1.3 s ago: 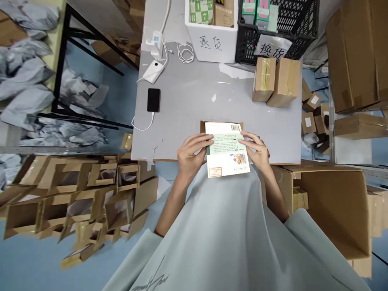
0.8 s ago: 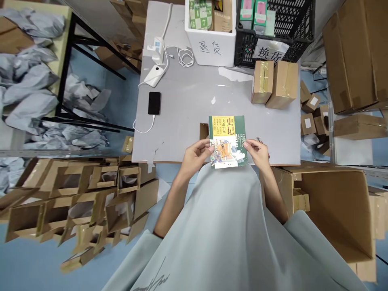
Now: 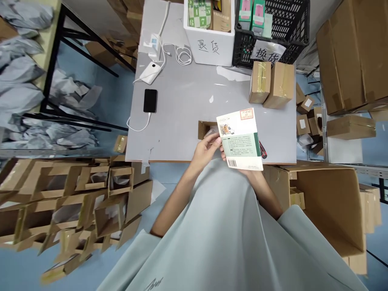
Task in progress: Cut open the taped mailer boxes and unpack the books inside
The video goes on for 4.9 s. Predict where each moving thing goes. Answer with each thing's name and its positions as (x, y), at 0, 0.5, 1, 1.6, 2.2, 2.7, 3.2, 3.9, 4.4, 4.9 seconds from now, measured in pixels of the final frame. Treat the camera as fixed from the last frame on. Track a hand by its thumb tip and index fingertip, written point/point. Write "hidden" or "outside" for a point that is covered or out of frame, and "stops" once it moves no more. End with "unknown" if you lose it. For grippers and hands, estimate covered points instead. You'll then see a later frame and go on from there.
green and yellow paperback book: (240, 140) (226, 138) (220, 128) (228, 130) (227, 145) (222, 133) (222, 134) (216, 118) outside hidden
left hand: (224, 139)/(225, 136) (211, 134)/(211, 138) (213, 131)/(210, 134) (212, 133)/(213, 132) (211, 136)/(212, 137) (207, 131)/(208, 128) (206, 130)/(207, 132) (204, 130)/(204, 119) (185, 10)/(177, 0) (189, 121)/(189, 124)
right hand: (241, 137)/(219, 144) (241, 142)/(235, 145) (222, 150)/(226, 138) (236, 141)/(235, 139) (239, 136)/(236, 134) (238, 138)/(234, 130) (236, 136)/(233, 142) (226, 129)/(226, 118) (217, 17)/(217, 25) (241, 120)/(242, 125)

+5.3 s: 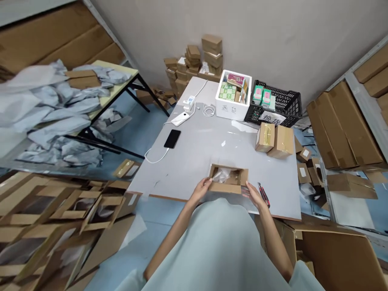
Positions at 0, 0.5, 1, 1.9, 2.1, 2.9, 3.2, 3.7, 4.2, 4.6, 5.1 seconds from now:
open cardboard box with plastic wrap: (228, 179) (172, 189) (21, 240) outside outside hidden hidden hidden hidden hidden hidden
left hand: (214, 176)/(212, 178) (173, 199)/(173, 196) (82, 240)/(94, 232) outside outside unknown
right hand: (245, 181)/(241, 182) (208, 185)/(207, 188) (119, 206)/(135, 205) outside outside outside outside outside (107, 249)/(125, 230) (159, 219)/(171, 207) (228, 195)/(228, 189)

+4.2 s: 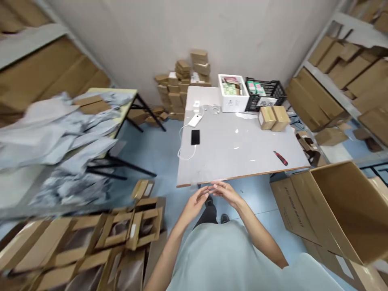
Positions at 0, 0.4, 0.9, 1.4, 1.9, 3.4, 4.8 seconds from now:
larger taped cardboard box: (280, 118) (280, 118) (280, 118) (278, 115) (275, 117) (242, 154) (241, 150)
left hand: (209, 193)/(210, 187) (229, 173)/(231, 170) (262, 155)/(261, 154) (279, 130)/(276, 131) (278, 125)/(274, 127) (230, 159)/(228, 155) (232, 162)/(230, 158)
right hand: (213, 185)/(209, 184) (233, 164)/(231, 164) (263, 147)/(259, 149) (276, 122)/(281, 120) (272, 120)/(280, 120) (257, 163)/(260, 157) (255, 153)/(253, 153)

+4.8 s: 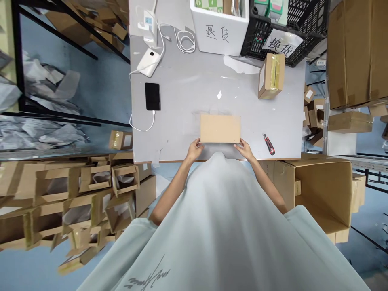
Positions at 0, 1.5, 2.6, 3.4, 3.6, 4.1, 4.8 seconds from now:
larger taped cardboard box: (220, 129) (218, 137) hidden (216, 131) (216, 132) (215, 139) (231, 139)

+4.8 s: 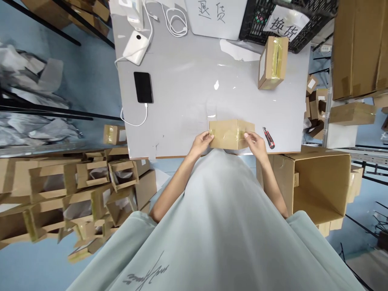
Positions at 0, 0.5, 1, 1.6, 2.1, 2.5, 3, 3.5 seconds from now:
larger taped cardboard box: (230, 134) (215, 131) (215, 131) (217, 120) (217, 128) (217, 129) (220, 113) (222, 118)
left hand: (216, 134)/(215, 133) (201, 133)/(199, 128) (197, 124)/(197, 122) (201, 127)/(203, 128) (198, 119)/(201, 126) (197, 107)/(201, 112) (196, 116)/(194, 120) (203, 120)/(202, 118)
right hand: (245, 134)/(245, 132) (227, 133)/(226, 132) (227, 126)/(226, 124) (228, 138)/(230, 132) (230, 123)/(232, 123) unknown

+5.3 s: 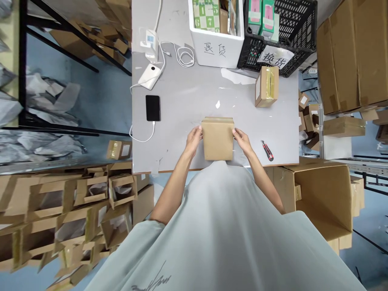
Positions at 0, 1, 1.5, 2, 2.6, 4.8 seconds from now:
larger taped cardboard box: (218, 139) (226, 139) (249, 140) (230, 140) stops
smaller taped cardboard box: (267, 86) (267, 86) (267, 86) (267, 86) (268, 86) (264, 76)
red and black utility knife: (267, 151) (267, 151) (267, 151) (267, 151) (267, 151) (259, 144)
left hand: (202, 125)/(204, 128) (208, 143)/(209, 142) (226, 140)/(226, 138) (211, 140)/(210, 138) (248, 131)/(244, 117) (221, 135)/(215, 134)
right hand: (232, 130)/(231, 127) (241, 144)/(240, 140) (267, 141)/(263, 141) (247, 144)/(245, 141) (257, 102)/(269, 97) (256, 140)/(257, 143)

